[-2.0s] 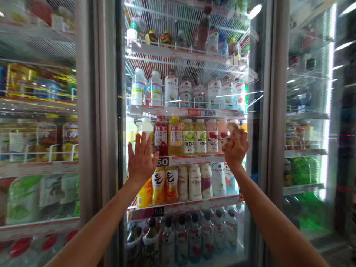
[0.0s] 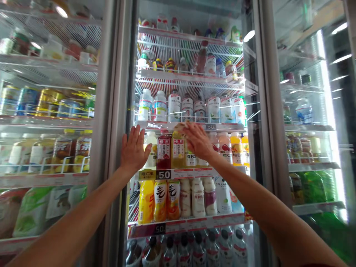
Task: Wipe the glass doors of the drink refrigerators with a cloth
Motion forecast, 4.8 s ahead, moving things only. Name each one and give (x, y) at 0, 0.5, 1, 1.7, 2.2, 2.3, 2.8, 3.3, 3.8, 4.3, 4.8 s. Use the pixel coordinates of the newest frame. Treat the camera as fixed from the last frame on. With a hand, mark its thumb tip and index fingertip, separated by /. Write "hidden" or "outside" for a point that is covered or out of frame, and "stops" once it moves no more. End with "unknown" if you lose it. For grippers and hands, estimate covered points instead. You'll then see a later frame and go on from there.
small beige cloth: (184, 131) (185, 106) (153, 105) (153, 122) (190, 131) (182, 148) (239, 145) (245, 158) (221, 181) (256, 192) (238, 198)
left hand: (151, 144)/(145, 129) (142, 138)/(140, 122) (117, 134)/(112, 116) (129, 138)/(123, 119) (155, 151)/(152, 135) (159, 153)/(156, 138) (179, 167)/(178, 151) (194, 179)/(195, 164) (203, 196)/(205, 180) (205, 216)/(208, 200) (186, 223)/(188, 206)
right hand: (195, 135)/(190, 122) (179, 118)/(179, 104) (148, 121)/(149, 104) (155, 138)/(148, 127) (188, 144)/(186, 132) (192, 149)/(188, 138) (232, 154)/(235, 143) (233, 168)/(237, 156) (228, 188)/(229, 176) (244, 205)/(249, 194) (225, 214)/(230, 201)

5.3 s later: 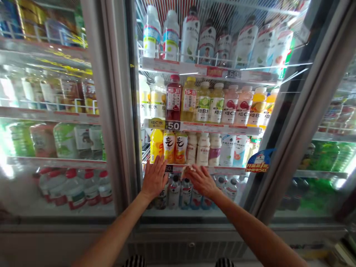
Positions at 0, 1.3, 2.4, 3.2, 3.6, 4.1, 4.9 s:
small beige cloth: (187, 172) (164, 158) (246, 155) (277, 139) (267, 132) (215, 133) (206, 112)
right hand: (196, 171)/(190, 166) (168, 177)/(161, 169) (234, 171)/(239, 162) (261, 150)/(269, 142) (254, 143)/(261, 131) (227, 137)/(226, 125) (204, 119)/(204, 104)

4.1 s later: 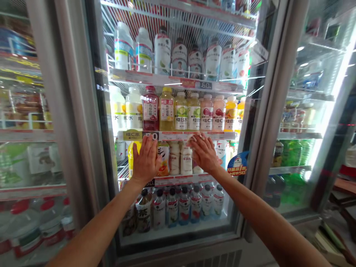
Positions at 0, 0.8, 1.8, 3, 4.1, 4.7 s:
small beige cloth: (193, 141) (180, 122) (107, 124) (190, 102) (236, 105) (216, 98)
left hand: (160, 155)/(157, 139) (132, 151)/(126, 135) (84, 159)/(66, 138) (133, 129)/(127, 108) (149, 126)/(142, 107) (143, 122)/(136, 101)
right hand: (205, 144)/(202, 133) (179, 129)/(178, 114) (115, 155)/(100, 143) (183, 121)/(181, 104) (228, 116)/(231, 105) (215, 105)/(215, 90)

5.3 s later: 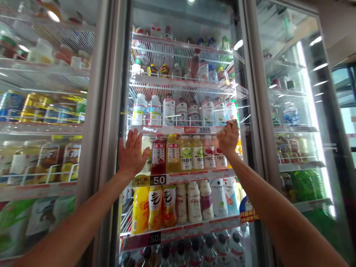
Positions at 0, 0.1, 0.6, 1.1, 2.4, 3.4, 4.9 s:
small beige cloth: (230, 125) (205, 127) (186, 123) (165, 114) (177, 116) (245, 133) (225, 162)
left hand: (148, 147)/(142, 132) (149, 143)/(144, 128) (147, 136)/(142, 122) (130, 131)/(125, 113) (142, 134)/(137, 117) (172, 149)/(170, 133) (185, 185)/(184, 169)
right hand: (222, 133)/(224, 123) (211, 135)/(209, 124) (192, 130)/(188, 119) (164, 119)/(160, 108) (171, 129)/(168, 117) (237, 142)/(238, 133) (221, 173)/(223, 160)

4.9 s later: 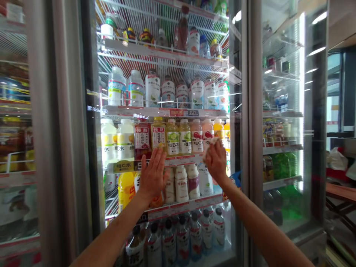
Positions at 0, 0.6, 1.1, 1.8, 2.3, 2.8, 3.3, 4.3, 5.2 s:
small beige cloth: (211, 145) (171, 157) (175, 133) (115, 148) (116, 171) (147, 200) (183, 175) (228, 205) (173, 199)
left hand: (168, 169)/(166, 153) (145, 172)/(138, 156) (129, 177)/(121, 160) (88, 189)/(70, 171) (92, 207)/(79, 189) (124, 212)/(121, 194) (150, 213)/(147, 196) (186, 242)/(186, 222) (136, 250)/(135, 231)
right hand: (207, 156)/(209, 143) (180, 161)/(175, 149) (166, 152)/(163, 138) (114, 168)/(102, 156) (113, 203)/(103, 193) (149, 205)/(143, 195) (178, 194)/(177, 183) (225, 208)/(232, 197) (169, 222)/(164, 212)

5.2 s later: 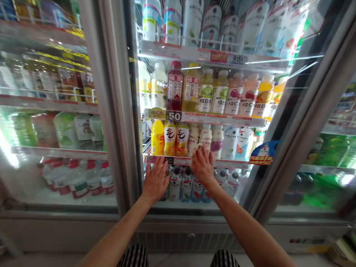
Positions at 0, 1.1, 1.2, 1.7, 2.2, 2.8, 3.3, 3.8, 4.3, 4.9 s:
small beige cloth: (200, 150) (138, 161) (138, 161) (148, 115) (169, 116) (168, 107) (146, 91) (179, 111) (180, 120) (188, 122)
left hand: (167, 176)/(168, 163) (130, 174)/(124, 159) (130, 173)/(124, 157) (139, 161)/(131, 145) (168, 146)/(164, 127) (174, 115)/(171, 101) (169, 111)/(166, 94) (177, 126)/(184, 114) (173, 125)/(180, 114) (181, 136)/(189, 127)
right hand: (194, 166)/(191, 157) (141, 171)/(132, 163) (140, 169)/(131, 162) (146, 141)/(137, 130) (169, 132)/(164, 114) (232, 129)/(240, 114) (232, 130)/(239, 115) stops

